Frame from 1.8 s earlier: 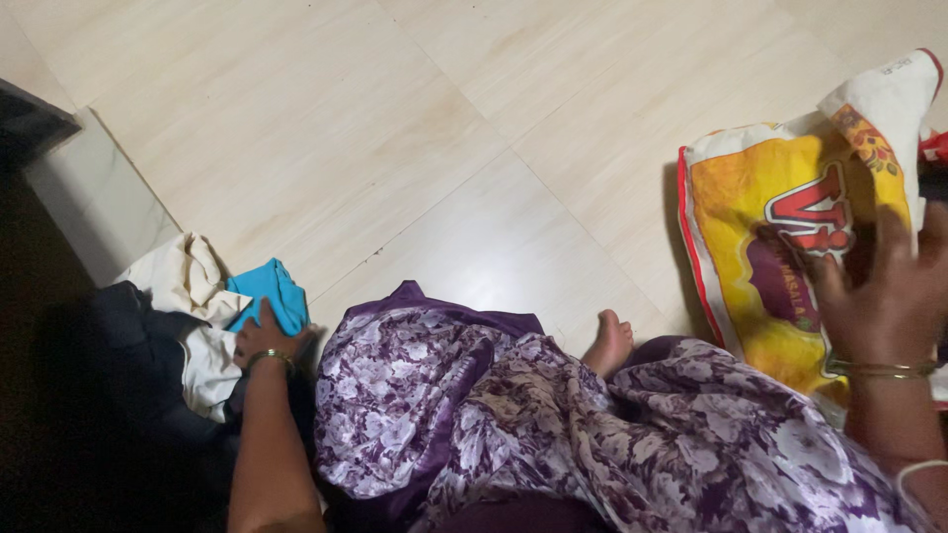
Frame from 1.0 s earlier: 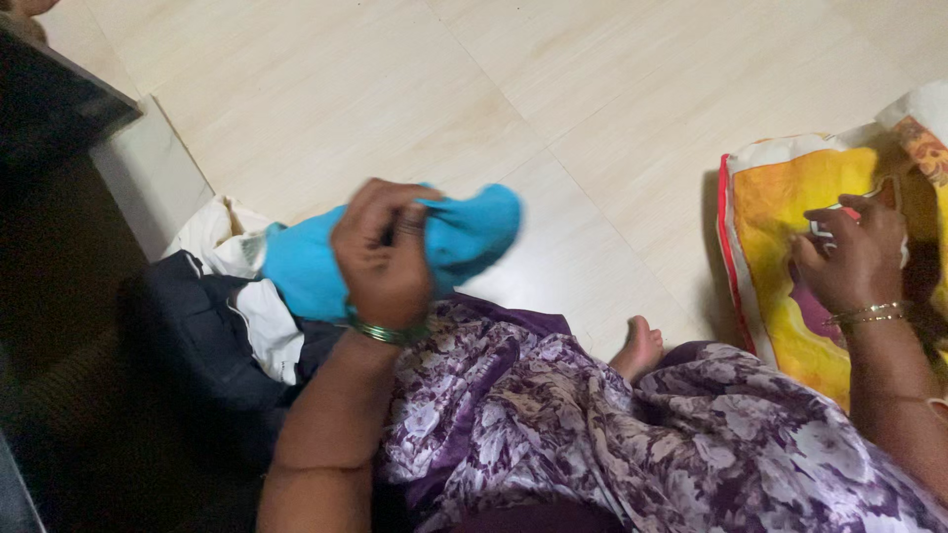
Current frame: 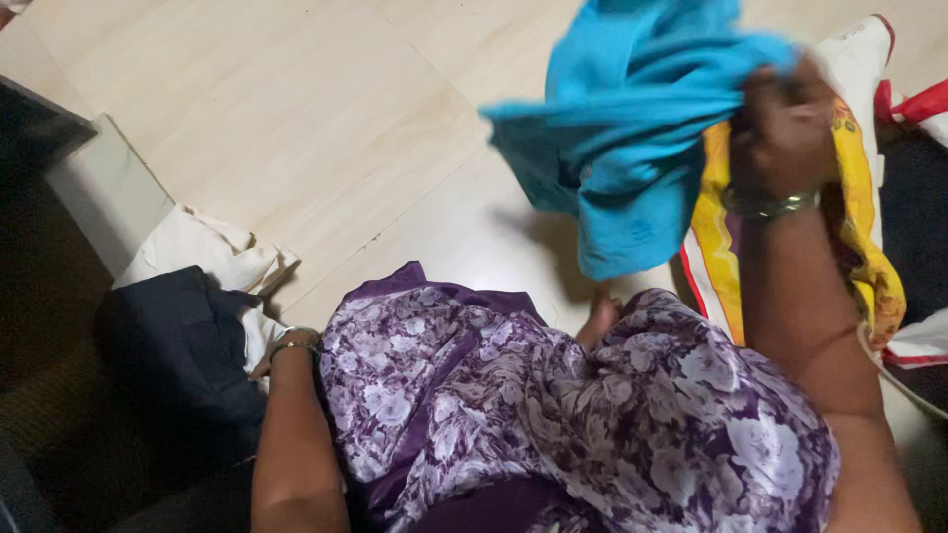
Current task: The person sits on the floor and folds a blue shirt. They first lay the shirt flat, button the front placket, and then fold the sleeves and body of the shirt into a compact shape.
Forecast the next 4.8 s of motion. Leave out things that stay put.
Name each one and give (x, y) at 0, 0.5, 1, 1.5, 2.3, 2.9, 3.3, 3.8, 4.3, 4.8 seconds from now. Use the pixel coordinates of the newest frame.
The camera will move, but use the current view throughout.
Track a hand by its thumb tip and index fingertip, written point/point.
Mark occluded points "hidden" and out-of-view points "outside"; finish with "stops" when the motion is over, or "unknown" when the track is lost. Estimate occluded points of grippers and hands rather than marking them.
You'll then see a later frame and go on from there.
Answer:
blue button-up shirt: (630, 126) (594, 194) (649, 145) (414, 141) (414, 141) (396, 136) (406, 142) (405, 150) (397, 142) (395, 153)
left hand: (329, 318)/(304, 324) (482, 299)/(444, 221) (512, 202)/(516, 175) (419, 275)/(397, 238) (424, 271)/(412, 238) (470, 237)/(460, 216) (445, 198)/(425, 184) (431, 285)/(422, 268) (462, 317)/(458, 306) (486, 302)/(470, 295)
right hand: (766, 78)/(747, 99) (652, 107)/(650, 122) (893, 57)/(926, 24) (681, 270)/(689, 250) (702, 318)/(715, 310) (701, 321)/(718, 320) (687, 308)/(708, 310) (623, 227)/(640, 221) (535, 217)/(532, 186) (531, 171)/(534, 156)

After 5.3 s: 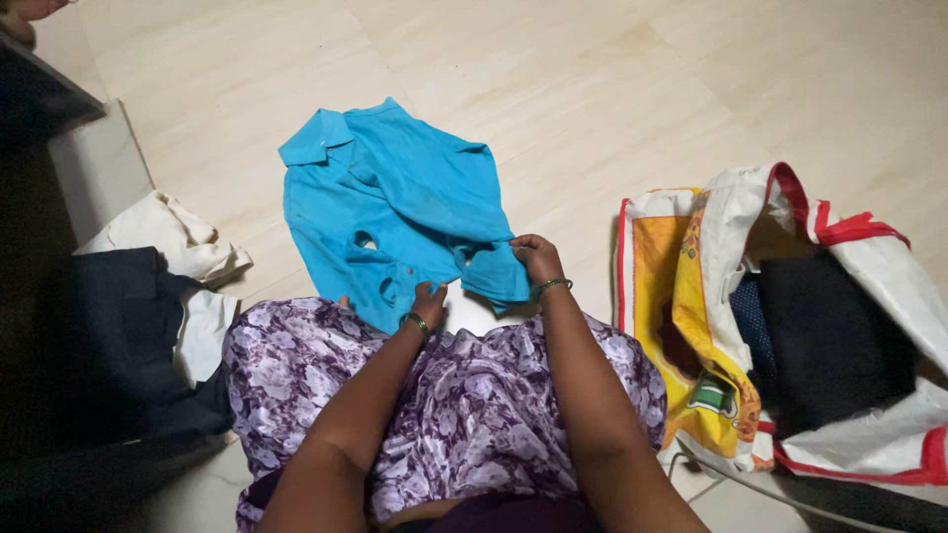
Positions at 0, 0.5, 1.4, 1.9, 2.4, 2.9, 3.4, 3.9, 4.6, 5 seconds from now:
blue button-up shirt: (403, 200) (402, 202) (400, 205) (400, 200) (422, 224) (423, 233) (416, 202) (417, 199) (413, 224) (417, 220)
left hand: (450, 284)/(440, 282) (427, 264)/(404, 258) (441, 294)/(434, 272) (411, 251)/(403, 246) (322, 241)/(311, 240) (410, 343)/(401, 297) (405, 306)/(401, 247) (397, 272)/(400, 257) (391, 325)/(396, 308) (447, 293)/(452, 289)
right hand: (515, 250)/(511, 243) (534, 256)/(529, 251) (479, 323)/(479, 283) (520, 238)/(527, 237) (583, 238)/(579, 238) (497, 342)/(503, 294) (503, 292)/(491, 245) (501, 264)/(503, 255) (529, 284)/(531, 282) (492, 313)/(496, 318)

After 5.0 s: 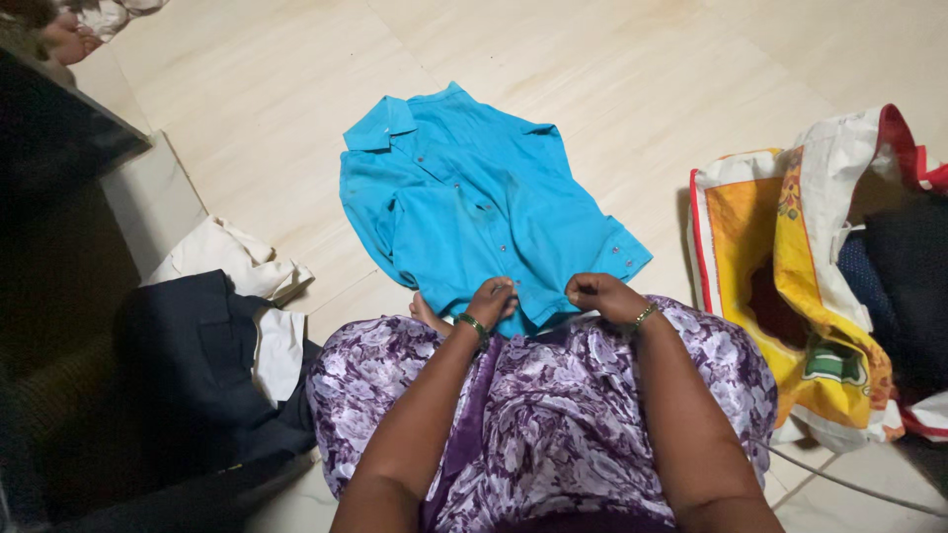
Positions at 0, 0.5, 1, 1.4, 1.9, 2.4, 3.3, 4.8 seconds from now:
left hand: (511, 283)/(513, 279) (510, 284)/(505, 282) (514, 288)/(510, 287) (510, 292)/(508, 288) (511, 293)/(507, 288) (511, 294)/(508, 288) (513, 294)/(509, 289) (495, 276)/(485, 273)
right hand: (569, 299)/(573, 303) (570, 323)/(577, 325) (543, 265)/(547, 262) (514, 281)/(515, 274) (517, 284)/(518, 277) (521, 274)/(518, 270) (521, 274)/(518, 269) (510, 308)/(508, 300)

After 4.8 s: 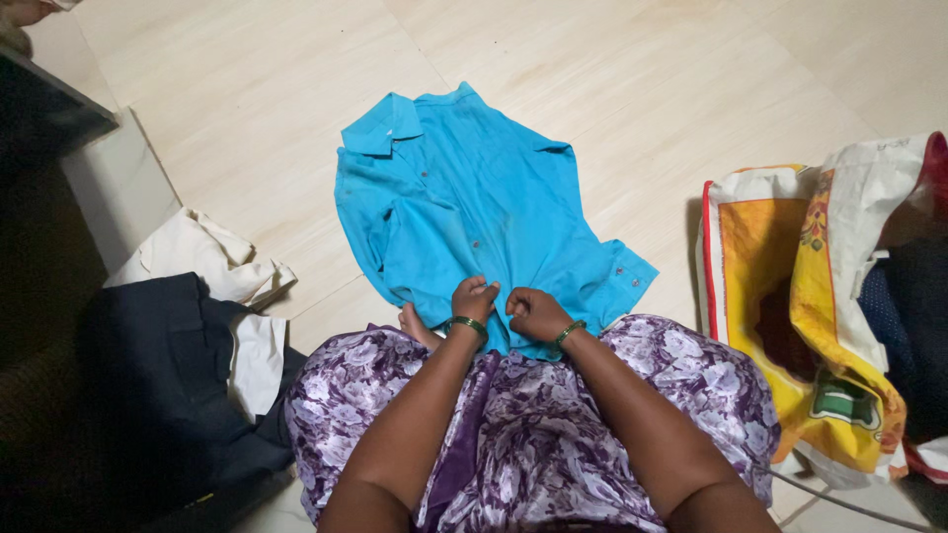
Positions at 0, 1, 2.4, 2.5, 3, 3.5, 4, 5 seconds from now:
blue button-up shirt: (471, 225) (478, 226) (484, 225) (484, 224) (488, 231) (489, 231) (488, 234) (486, 241)
left hand: (498, 284)/(486, 279) (514, 300)/(509, 298) (518, 302)/(510, 295) (520, 301)/(509, 289) (533, 321)/(512, 281) (508, 286)/(497, 280) (499, 275)/(494, 272) (505, 298)/(496, 290)
right hand: (514, 324)/(512, 315) (517, 297)/(522, 291) (524, 290)/(519, 284) (524, 290)/(520, 284) (522, 289)/(529, 277) (525, 288)/(526, 285) (510, 312)/(508, 311) (511, 289)/(512, 284)

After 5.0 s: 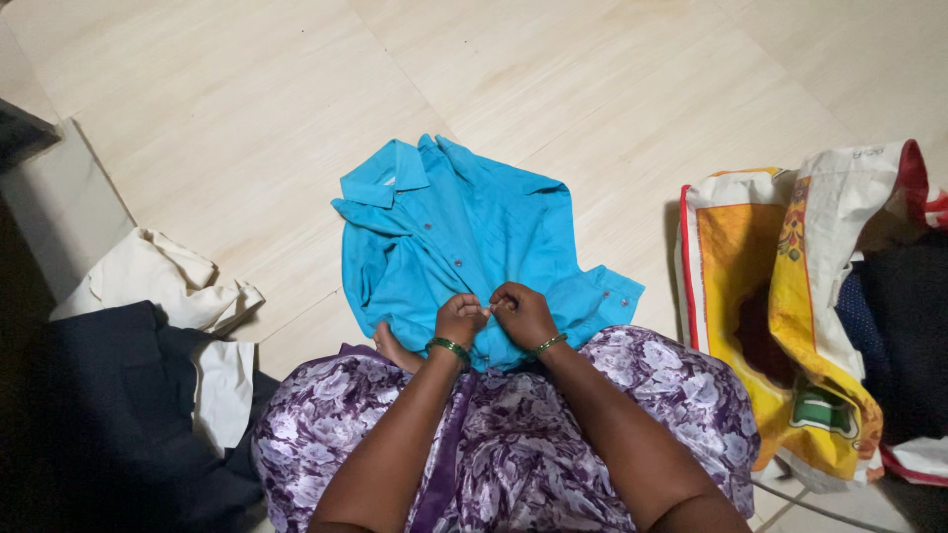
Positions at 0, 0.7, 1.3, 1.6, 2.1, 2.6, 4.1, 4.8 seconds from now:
blue button-up shirt: (467, 255) (473, 255) (472, 257) (475, 258) (482, 261) (485, 265) (485, 267) (489, 274)
left hand: (488, 311)/(479, 303) (494, 313)/(487, 305) (495, 311)/(488, 306) (505, 317)/(497, 314) (483, 287)/(477, 283) (482, 300)/(475, 299) (491, 309)/(483, 303) (512, 331)/(496, 294)
right hand: (494, 307)/(495, 301) (499, 310)/(501, 308) (499, 309)/(495, 302) (503, 298)/(508, 292) (501, 310)/(500, 305) (488, 321)/(489, 319) (498, 308)/(497, 306) (507, 295)/(510, 286)

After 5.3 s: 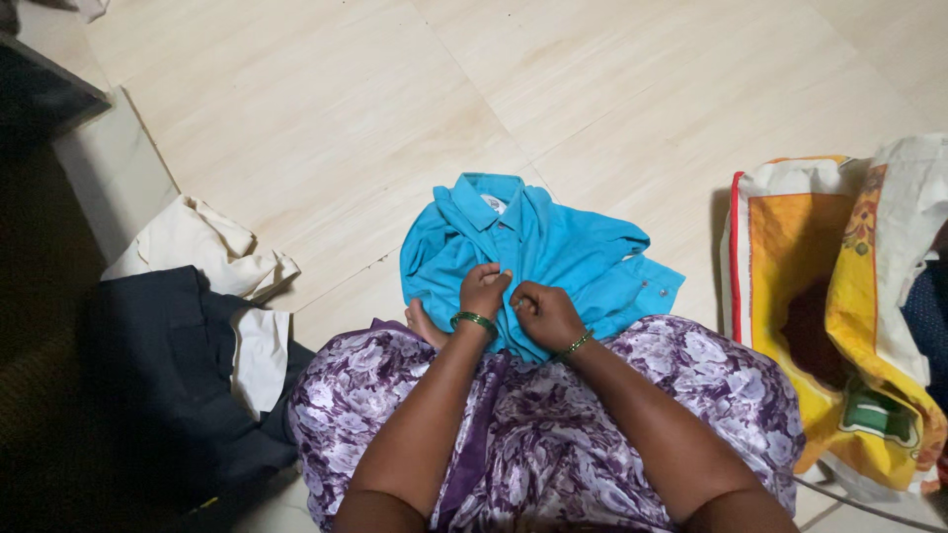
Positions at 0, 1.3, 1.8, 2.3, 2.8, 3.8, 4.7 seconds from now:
left hand: (509, 273)/(501, 268) (529, 293)/(524, 284) (529, 292)/(524, 284) (528, 290)/(523, 282) (552, 316)/(552, 306) (521, 282)/(520, 278) (523, 282)/(524, 279)
right hand: (520, 305)/(517, 303) (533, 289)/(536, 282) (532, 287)/(536, 281) (532, 288)/(528, 280) (545, 274)/(550, 266) (527, 285)/(536, 278) (531, 279)/(532, 266)

